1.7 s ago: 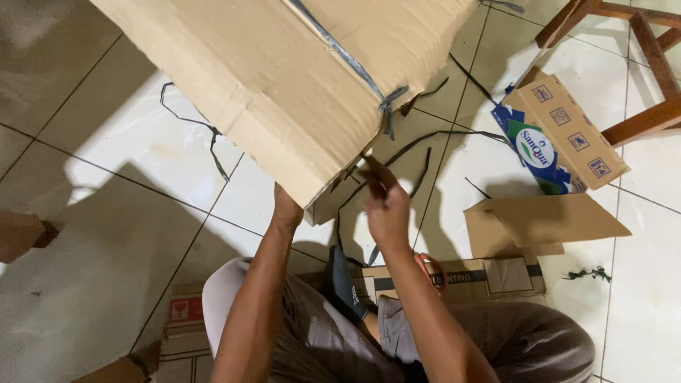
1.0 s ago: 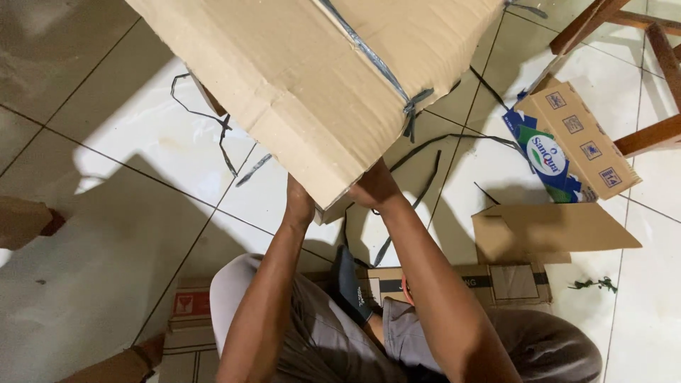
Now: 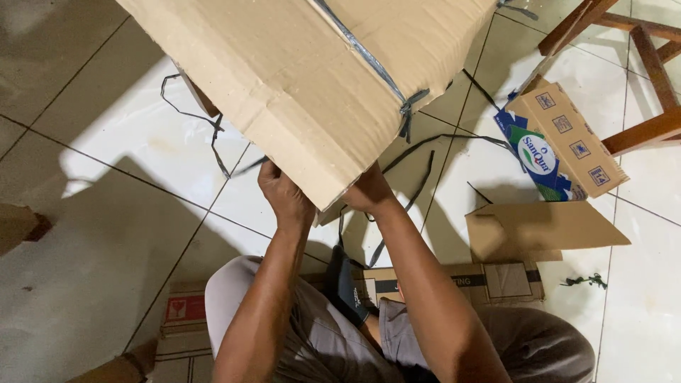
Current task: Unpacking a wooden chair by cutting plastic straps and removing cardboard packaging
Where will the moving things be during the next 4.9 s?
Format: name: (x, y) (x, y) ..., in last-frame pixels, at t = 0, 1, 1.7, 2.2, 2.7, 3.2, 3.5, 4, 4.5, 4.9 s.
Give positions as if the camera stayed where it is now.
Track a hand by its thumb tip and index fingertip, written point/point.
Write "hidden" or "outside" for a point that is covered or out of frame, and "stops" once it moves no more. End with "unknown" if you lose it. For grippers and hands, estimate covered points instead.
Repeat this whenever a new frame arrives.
dark plastic strap: (368, 217) (273, 187) (296, 209) (312, 214) (332, 216) (335, 217) (341, 216) (344, 201) (342, 223) (343, 223)
folded cardboard sleeve: (330, 215) hidden hidden hidden (299, 197) stops
left hand: (294, 153)/(296, 154) (281, 176)/(292, 159) (306, 194)/(315, 179) (328, 199)/(327, 194) (337, 202)/(334, 205) (340, 203)/(338, 205) (341, 202)/(339, 205) (338, 207)/(336, 209) (342, 200)/(328, 184) (343, 206)/(345, 199)
right hand: (325, 168)/(334, 139) (312, 182)/(324, 188) (337, 195)/(343, 180) (343, 198)/(340, 190) (344, 212)/(339, 203) (345, 217)/(342, 209) (360, 213)/(352, 207) (335, 196)/(345, 202) (344, 196)/(340, 204) (344, 203)/(340, 219)

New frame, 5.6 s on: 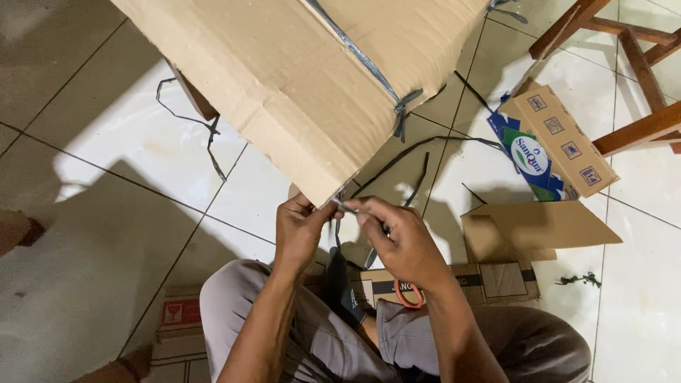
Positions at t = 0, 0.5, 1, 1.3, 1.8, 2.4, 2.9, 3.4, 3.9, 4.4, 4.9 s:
dark plastic strap: (342, 209) (334, 214) (331, 215) (331, 217) (330, 219) (329, 222) (330, 226) (329, 233) (330, 232) (324, 232) (326, 225)
left hand: (338, 201)/(339, 200) (328, 197)/(329, 189) (330, 197)/(326, 184) (332, 198)/(327, 183) (334, 197)/(328, 181) (335, 201)/(328, 186) (335, 198)/(331, 186) (320, 194)/(327, 197) (294, 189)/(313, 192) (281, 168)/(306, 156) (276, 186)/(299, 187)
right hand: (362, 219)/(344, 212) (360, 213)/(345, 204) (342, 190)/(347, 180) (350, 196)/(358, 191) (341, 188)/(352, 184) (331, 190)/(348, 182) (336, 197)/(337, 193) (364, 170)/(356, 170) (362, 145)/(359, 143) (357, 142)/(352, 140) (361, 138)/(354, 141)

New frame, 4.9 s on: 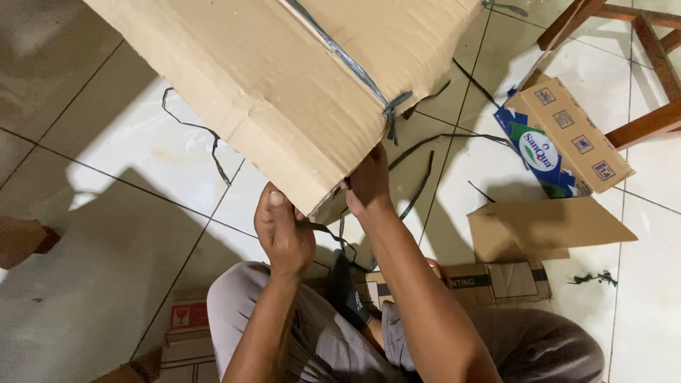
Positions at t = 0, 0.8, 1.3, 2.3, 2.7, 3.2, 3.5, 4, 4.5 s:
left hand: (271, 194)/(295, 194) (258, 171)/(272, 194) (258, 170)/(272, 191) (295, 207)/(287, 194) (311, 201)/(305, 198) (321, 195)/(311, 198) (324, 197)/(313, 199) (322, 205)/(308, 200) (317, 203)/(302, 200)
right hand: (360, 141)/(353, 143) (344, 182)/(356, 182) (344, 179)/(353, 173) (339, 200)/(344, 200) (332, 204)/(337, 202) (328, 209)/(330, 217) (326, 212)/(321, 218) (343, 196)/(345, 197) (336, 198)/(335, 196)

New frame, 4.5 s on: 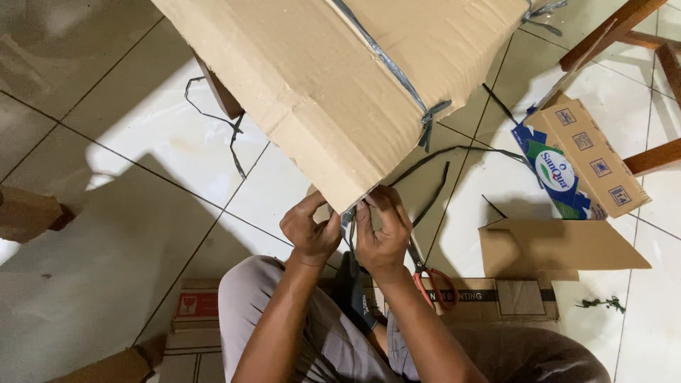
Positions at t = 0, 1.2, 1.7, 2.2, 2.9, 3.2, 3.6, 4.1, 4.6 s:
red-handled scissors: (427, 278) (427, 278) (427, 278) (427, 278) (427, 278) (427, 278) (433, 279) (428, 295) (385, 286)
dark plastic strap: (348, 218) (348, 216) (356, 214) (354, 216) (361, 254) (365, 252) (369, 254) (362, 248) (354, 244)
left hand: (341, 200)/(326, 196) (322, 190)/(326, 196) (332, 192)/(325, 194) (329, 203)/(321, 182) (351, 203)/(346, 200) (353, 211)/(351, 210) (352, 210)/(352, 211) (338, 213)/(341, 215) (335, 212)/(341, 217)
right hand: (362, 197)/(362, 195) (363, 204)/(365, 204) (370, 217)/(362, 217) (362, 234)/(353, 227) (370, 265)/(366, 262) (422, 269)/(423, 262) (419, 293)/(431, 280) (412, 301)/(407, 278) (380, 279)/(373, 256)

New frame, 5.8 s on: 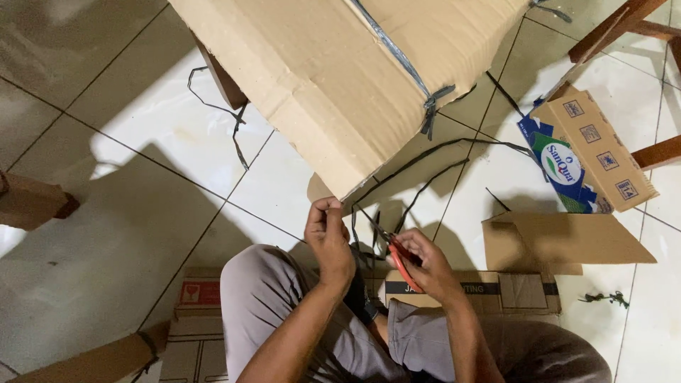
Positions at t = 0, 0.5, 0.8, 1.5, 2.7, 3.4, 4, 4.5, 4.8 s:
red-handled scissors: (394, 248) (418, 256) (425, 268) stops
dark plastic strap: (354, 228) (384, 225) (399, 233) (405, 268) (387, 223) (355, 200) (353, 207) (347, 226) (344, 230)
folded cardboard sleeve: (319, 189) (319, 189) (319, 189) (336, 192) (336, 199) (333, 197) stops
left hand: (336, 204)/(342, 205) (386, 223)/(386, 218) (393, 234)/(394, 229) (333, 184)/(327, 182) (354, 191)/(328, 181) (335, 214)/(321, 171) (304, 189)/(308, 187) (337, 231)/(341, 235) (333, 230)/(339, 233)
right hand: (391, 258)/(394, 241) (416, 267)/(426, 260) (403, 254)/(398, 241) (419, 266)/(409, 257) (393, 229)/(390, 226) (367, 188)/(360, 184) (362, 197)/(353, 193) (358, 224)/(356, 213) (352, 237)/(349, 230)

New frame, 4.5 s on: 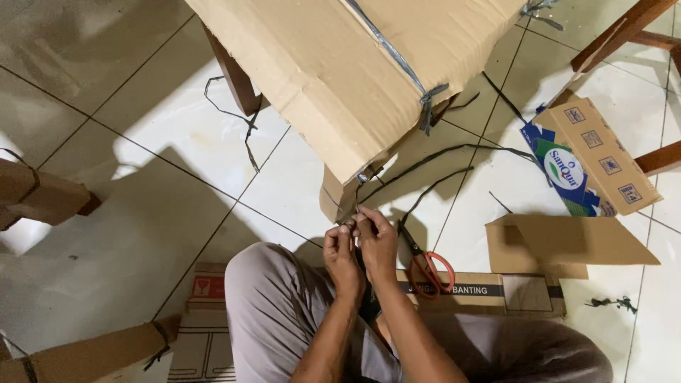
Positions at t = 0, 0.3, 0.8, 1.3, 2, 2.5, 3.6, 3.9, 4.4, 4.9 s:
dark plastic strap: (350, 219) (347, 222) (346, 221) (341, 225) (336, 208) stops
left hand: (341, 224)/(344, 228) (337, 223)/(342, 226) (345, 215)/(346, 220) (343, 217)/(340, 220) (347, 227)/(347, 217) (330, 222)/(338, 222) (324, 210)/(328, 210) (331, 212)/(328, 207) (333, 214)/(333, 207) (319, 199)/(324, 213)
right hand: (361, 217)/(359, 207) (355, 229)/(352, 222) (349, 233)/(346, 229) (345, 240)/(340, 232) (339, 208)/(335, 200) (341, 206)/(337, 205) (346, 210)/(341, 216) (343, 209)/(341, 204) (345, 211)/(339, 209) (344, 210)/(343, 205)

